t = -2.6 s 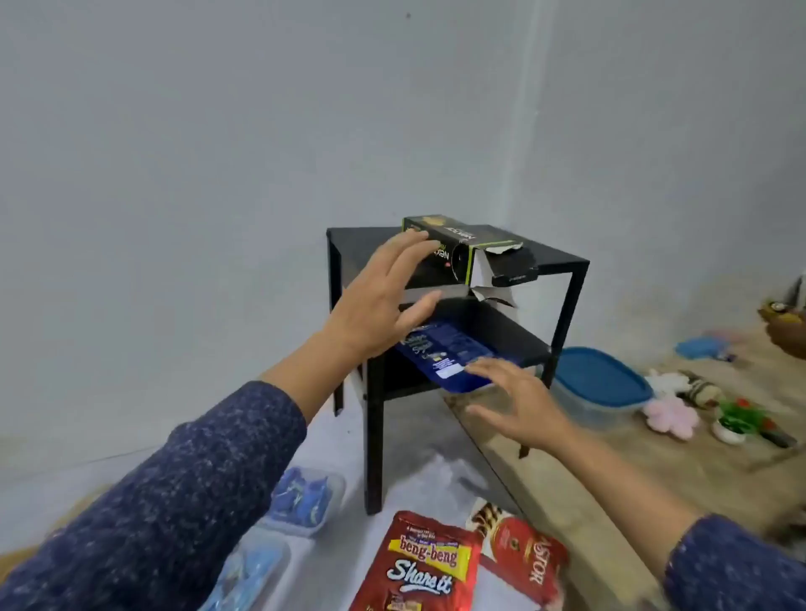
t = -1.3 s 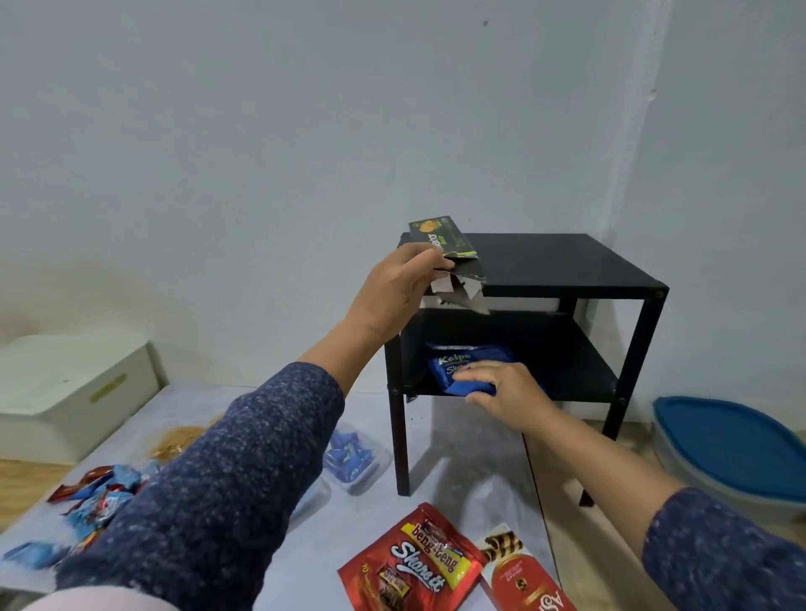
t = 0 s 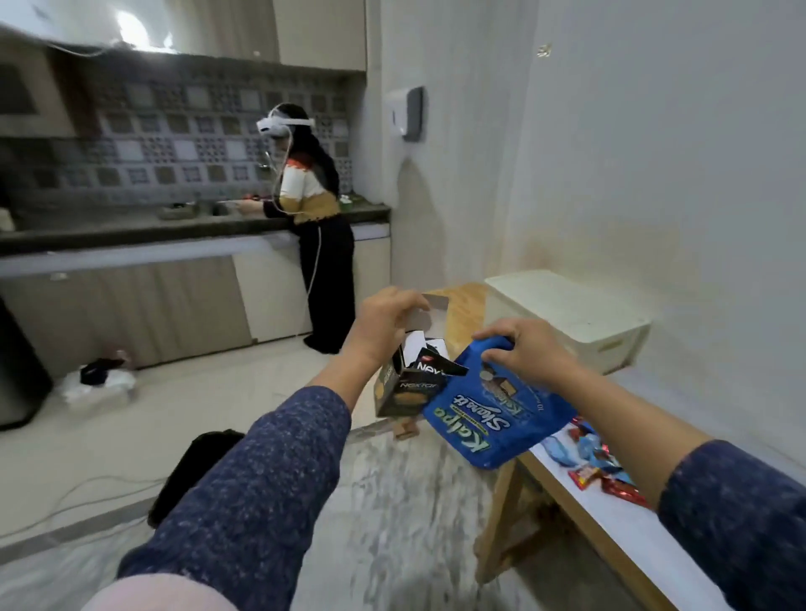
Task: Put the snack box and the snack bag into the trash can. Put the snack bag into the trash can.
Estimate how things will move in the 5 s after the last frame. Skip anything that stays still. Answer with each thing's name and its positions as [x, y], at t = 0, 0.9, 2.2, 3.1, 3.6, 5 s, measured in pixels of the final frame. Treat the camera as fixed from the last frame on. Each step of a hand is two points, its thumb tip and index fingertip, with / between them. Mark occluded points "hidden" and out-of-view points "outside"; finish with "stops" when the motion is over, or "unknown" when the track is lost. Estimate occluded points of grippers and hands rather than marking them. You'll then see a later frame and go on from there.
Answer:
black cardboard snack box: [413, 374] [159, 387] hidden hidden hidden hidden
blue Kalpa snack bag: [494, 406] [230, 387] [195, 516] stops
left hand: [400, 323]/[423, 308] [123, 360]/[127, 352] [143, 353]/[122, 362] [282, 221]/[277, 217] [470, 255]/[471, 249] outside
right hand: [483, 357]/[474, 340] [193, 342]/[181, 338] [178, 347]/[180, 344] [316, 219]/[330, 215] [522, 280]/[550, 278] outside

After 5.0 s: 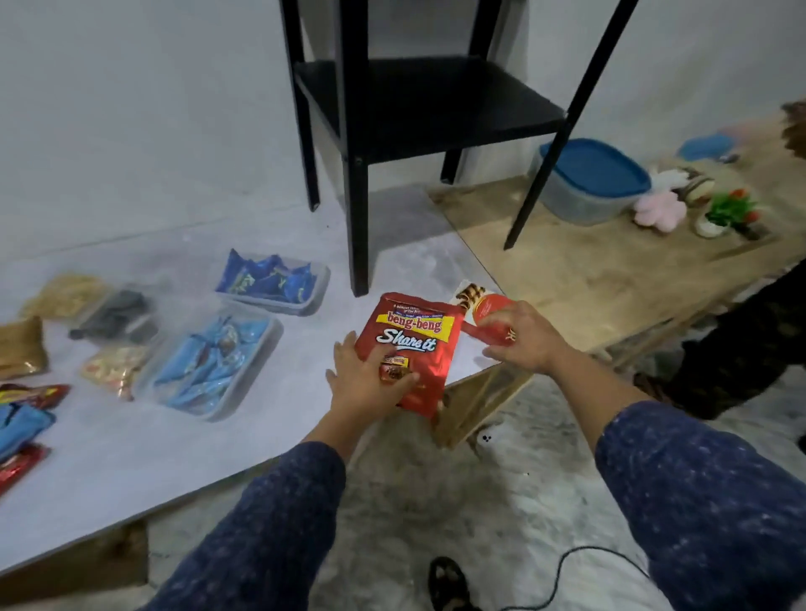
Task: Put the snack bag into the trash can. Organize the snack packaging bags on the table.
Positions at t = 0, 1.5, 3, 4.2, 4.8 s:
red Beng-Beng snack bag: [408, 349] [221, 365] hidden hidden hidden
red Astor wafer package: [489, 316] [363, 344] hidden hidden hidden
left hand: [419, 375]/[393, 345] [238, 441]/[186, 390] unknown
right hand: [484, 356]/[479, 326] [361, 381]/[316, 353] unknown

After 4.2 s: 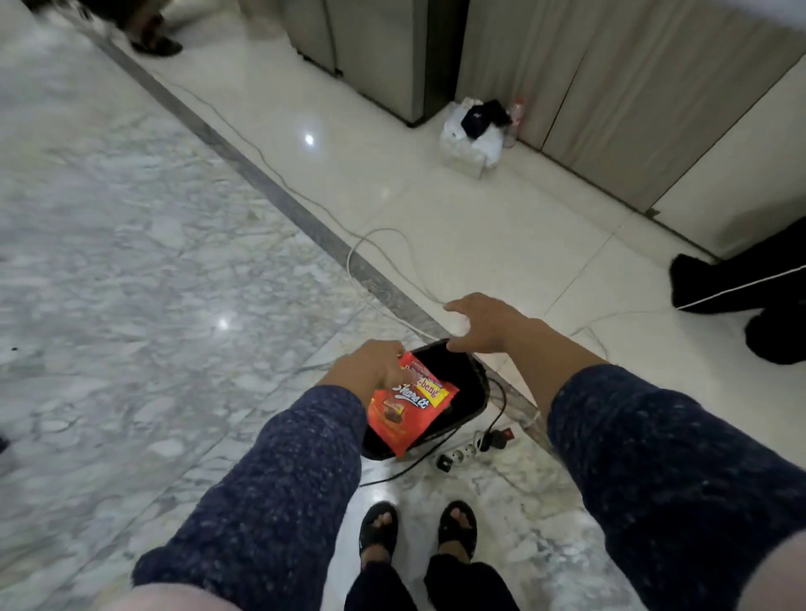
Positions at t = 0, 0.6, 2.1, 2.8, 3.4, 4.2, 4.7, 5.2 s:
red Beng-Beng snack bag: [408, 403] [430, 430] hidden hidden hidden hidden hidden hidden
left hand: [416, 373]/[399, 346] [759, 141]/[707, 85] unknown
right hand: [448, 346]/[443, 303] outside unknown

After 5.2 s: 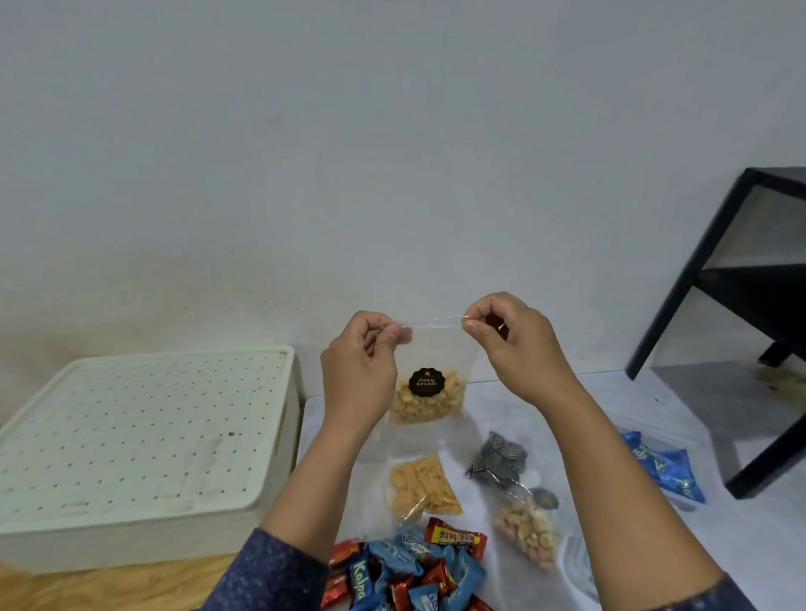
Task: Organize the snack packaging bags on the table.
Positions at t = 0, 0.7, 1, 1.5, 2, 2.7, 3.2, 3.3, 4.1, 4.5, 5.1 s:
clear zip bag of pale nuts: [428, 379] [436, 393] [440, 391] [428, 404] [412, 410] [435, 386] [440, 377] [438, 376] [432, 376] [432, 376] hidden
clear zip bag of orange snack sticks: [422, 488] [422, 488] [422, 488] [422, 488] [422, 488] [422, 488] [422, 488] [422, 488] [422, 488] [415, 483] [450, 409]
left hand: [392, 323]/[400, 328] [432, 330]/[420, 325] [439, 337]/[422, 331] [425, 339]/[416, 336] [399, 342]/[403, 345] [419, 365]/[430, 352] [427, 366]/[435, 355] [427, 368]/[432, 353] [393, 467]/[381, 444] [386, 475]/[383, 452] [445, 377]/[437, 364]
right hand: [466, 320]/[466, 325] [448, 332]/[450, 335] [441, 335]/[445, 339] [433, 340]/[432, 339] [418, 346]/[412, 335] [446, 358]/[435, 349] [454, 357]/[442, 353] [456, 358]/[444, 351] [410, 487]/[404, 452] [387, 566]/[384, 492] [451, 372]/[455, 370]

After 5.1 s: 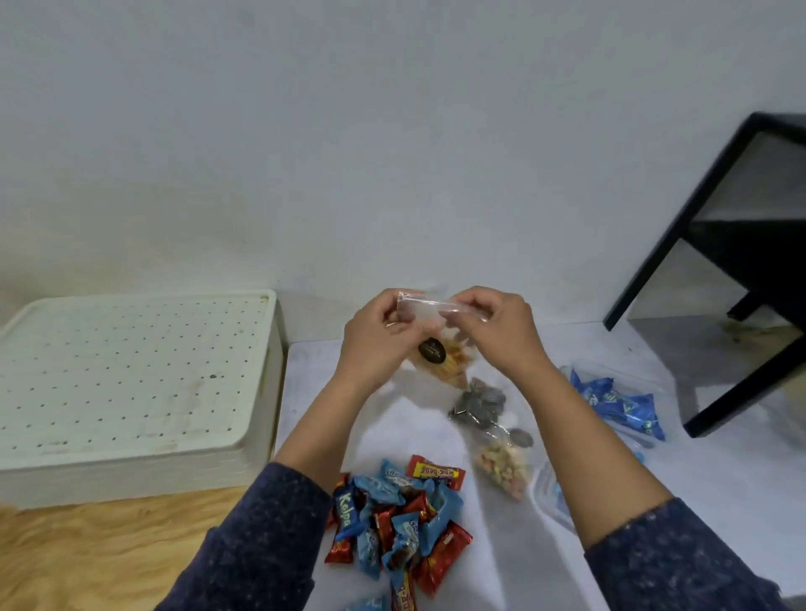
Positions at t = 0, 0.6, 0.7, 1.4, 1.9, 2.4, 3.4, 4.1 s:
clear zip bag of orange snack sticks: [438, 350] [463, 308] [470, 314] [471, 338] [468, 348] [460, 355] [433, 368] [473, 345]
left hand: [435, 317]/[427, 305] [427, 243]/[432, 244] [425, 241]/[434, 244] [436, 256]/[442, 264] [446, 268]/[456, 274] [466, 271]/[458, 272] [414, 286]/[420, 285] [461, 324]/[474, 305]
right hand: [441, 313]/[446, 311] [508, 244]/[504, 240] [515, 244]/[508, 241] [516, 266]/[520, 265] [487, 277]/[494, 280] [473, 281]/[480, 285] [446, 289]/[432, 278] [492, 326]/[483, 304]

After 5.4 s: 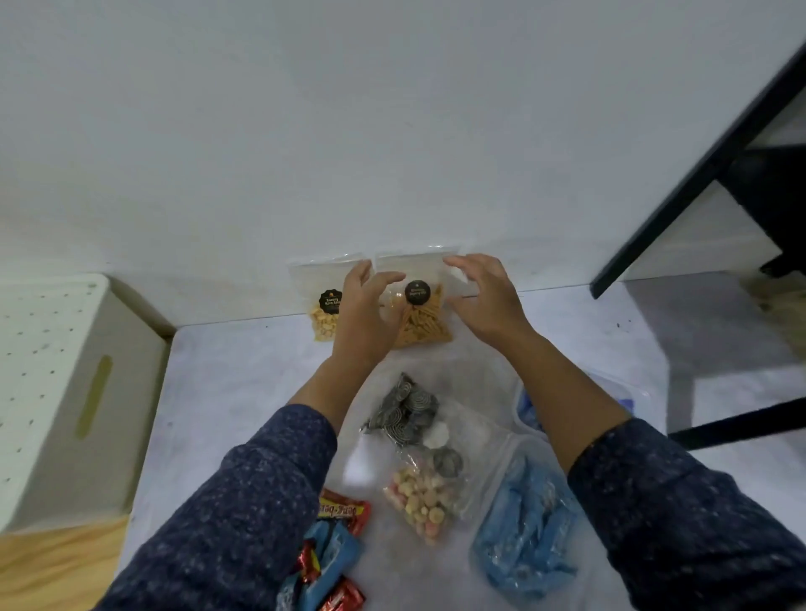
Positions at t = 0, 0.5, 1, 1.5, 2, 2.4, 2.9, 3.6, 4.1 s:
clear zip bag of orange snack sticks: [417, 297] [411, 328] stops
clear zip bag of dark cookies: [407, 415] [407, 415] [406, 401] [394, 408] [291, 373] [255, 389] [238, 425] [256, 445] [247, 442]
left hand: [402, 303]/[399, 279] [430, 501]/[435, 446] [440, 453]/[438, 451] [328, 346]/[338, 349] [128, 310]/[134, 323] [96, 296]/[97, 318] [117, 335]/[37, 374] [90, 362]/[60, 355] [121, 360]/[86, 403]
right hand: [453, 299]/[444, 261] [461, 456]/[454, 419] [455, 418]/[464, 410] [437, 331]/[441, 330] [307, 286]/[294, 312] [223, 331]/[216, 334] [143, 367]/[133, 379] [132, 386]/[128, 395] [153, 356]/[81, 376]

